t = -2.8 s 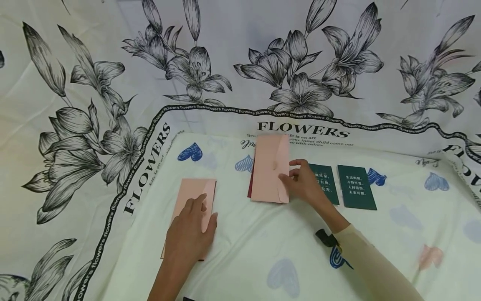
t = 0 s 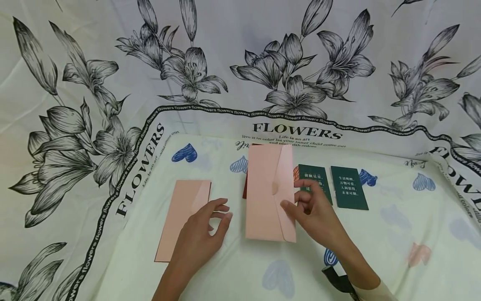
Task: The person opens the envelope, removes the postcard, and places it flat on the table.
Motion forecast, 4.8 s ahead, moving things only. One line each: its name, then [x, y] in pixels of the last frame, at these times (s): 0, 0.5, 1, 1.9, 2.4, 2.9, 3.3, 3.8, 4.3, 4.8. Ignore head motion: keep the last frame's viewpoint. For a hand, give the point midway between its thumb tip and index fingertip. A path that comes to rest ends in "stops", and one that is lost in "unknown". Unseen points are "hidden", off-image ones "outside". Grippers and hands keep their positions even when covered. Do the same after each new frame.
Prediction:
pink envelope: [271, 191] [269, 195] [267, 198] [260, 200] stops
left hand: [225, 209] [239, 208] [245, 208] [245, 206] [250, 206] [249, 206] [246, 206] stops
right hand: [284, 195] [282, 198] [281, 202] [272, 203] [272, 203] [276, 204] [278, 205] [287, 204] [291, 203] [290, 201]

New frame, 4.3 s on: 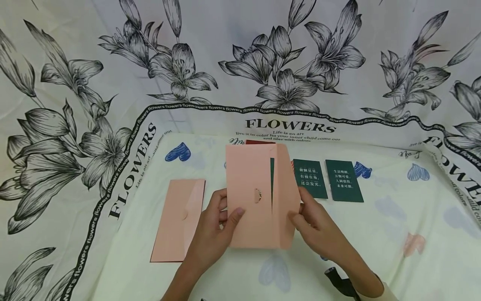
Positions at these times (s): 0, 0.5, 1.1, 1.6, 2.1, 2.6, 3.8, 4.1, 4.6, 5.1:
pink envelope: [253, 196] [253, 197] [253, 198] [251, 199] [249, 196] [257, 198] [250, 196] [247, 194] [239, 191] [226, 187]
green postcard with large white characters: [272, 180] [273, 182] [273, 183] [271, 184] [268, 181] [278, 185] [279, 189] [279, 188] [297, 181] [318, 182]
left hand: [235, 202] [235, 202] [235, 203] [234, 204] [232, 204] [240, 209] [234, 203] [230, 202] [221, 199] [208, 194]
right hand: [284, 199] [282, 198] [283, 201] [283, 199] [281, 201] [274, 207] [289, 200] [294, 197] [316, 189] [338, 191]

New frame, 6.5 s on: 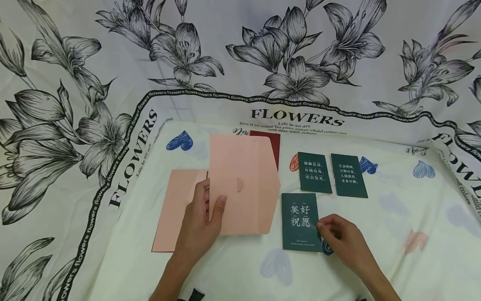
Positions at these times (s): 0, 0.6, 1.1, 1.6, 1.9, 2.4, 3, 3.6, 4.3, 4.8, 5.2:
pink envelope: [234, 184] [235, 185] [237, 189] [245, 191] [258, 198] [269, 208] [270, 212] [273, 211] [272, 209] [271, 210] [276, 210]
green postcard with large white characters: [301, 222] [297, 224] [297, 226] [300, 235] stops
left hand: [216, 190] [216, 191] [219, 192] [227, 195] [240, 200] [252, 211] [254, 212] [256, 210] [252, 205] [250, 206] [257, 213]
right hand: [313, 226] [313, 225] [312, 226] [309, 216] [298, 211] [288, 218] [287, 223] [282, 225] [281, 224] [278, 223] [276, 219]

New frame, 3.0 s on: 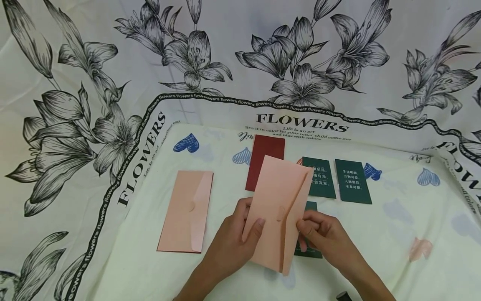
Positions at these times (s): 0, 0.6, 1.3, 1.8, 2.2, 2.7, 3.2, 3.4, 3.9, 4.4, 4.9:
pink envelope: [275, 213] [279, 212] [278, 211] [277, 212] [281, 212] [276, 212] [265, 212] [247, 207] [214, 196] [196, 199] [194, 200]
left hand: [259, 213] [261, 211] [258, 207] [256, 207] [262, 214] [259, 217] [247, 215] [232, 208] [197, 203] [180, 199] [179, 200]
right hand: [292, 225] [287, 226] [286, 225] [283, 224] [281, 221] [274, 223] [267, 227] [269, 225] stops

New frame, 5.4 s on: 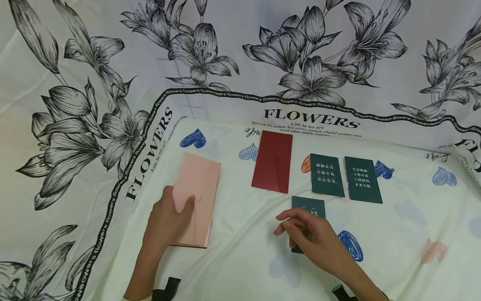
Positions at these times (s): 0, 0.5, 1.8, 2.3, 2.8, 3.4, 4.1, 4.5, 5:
dark red envelope: [272, 161] [272, 161] [272, 161] [271, 166] [275, 165] [277, 161] [281, 175] [276, 190] [276, 205]
left hand: [178, 196] [176, 198] [179, 200] [225, 212] [237, 215] [239, 219] [242, 210] [246, 209] [246, 206]
right hand: [276, 224] [276, 224] [287, 188] [279, 162] [279, 163] [279, 166] [279, 184] [269, 200] [267, 213]

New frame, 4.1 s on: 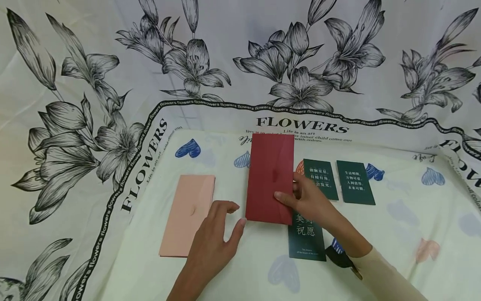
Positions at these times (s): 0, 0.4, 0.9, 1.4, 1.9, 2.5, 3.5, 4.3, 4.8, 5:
dark red envelope: [271, 178] [262, 194] [261, 207] [261, 217] [261, 215] [260, 214] [251, 211] stops
left hand: [237, 216] [241, 214] [241, 211] [242, 210] [243, 206] [243, 205] [232, 202] stops
right hand: [273, 188] [263, 204] [262, 217] [262, 225] [264, 219] [271, 221] [283, 215] [287, 213] [288, 213] [292, 209]

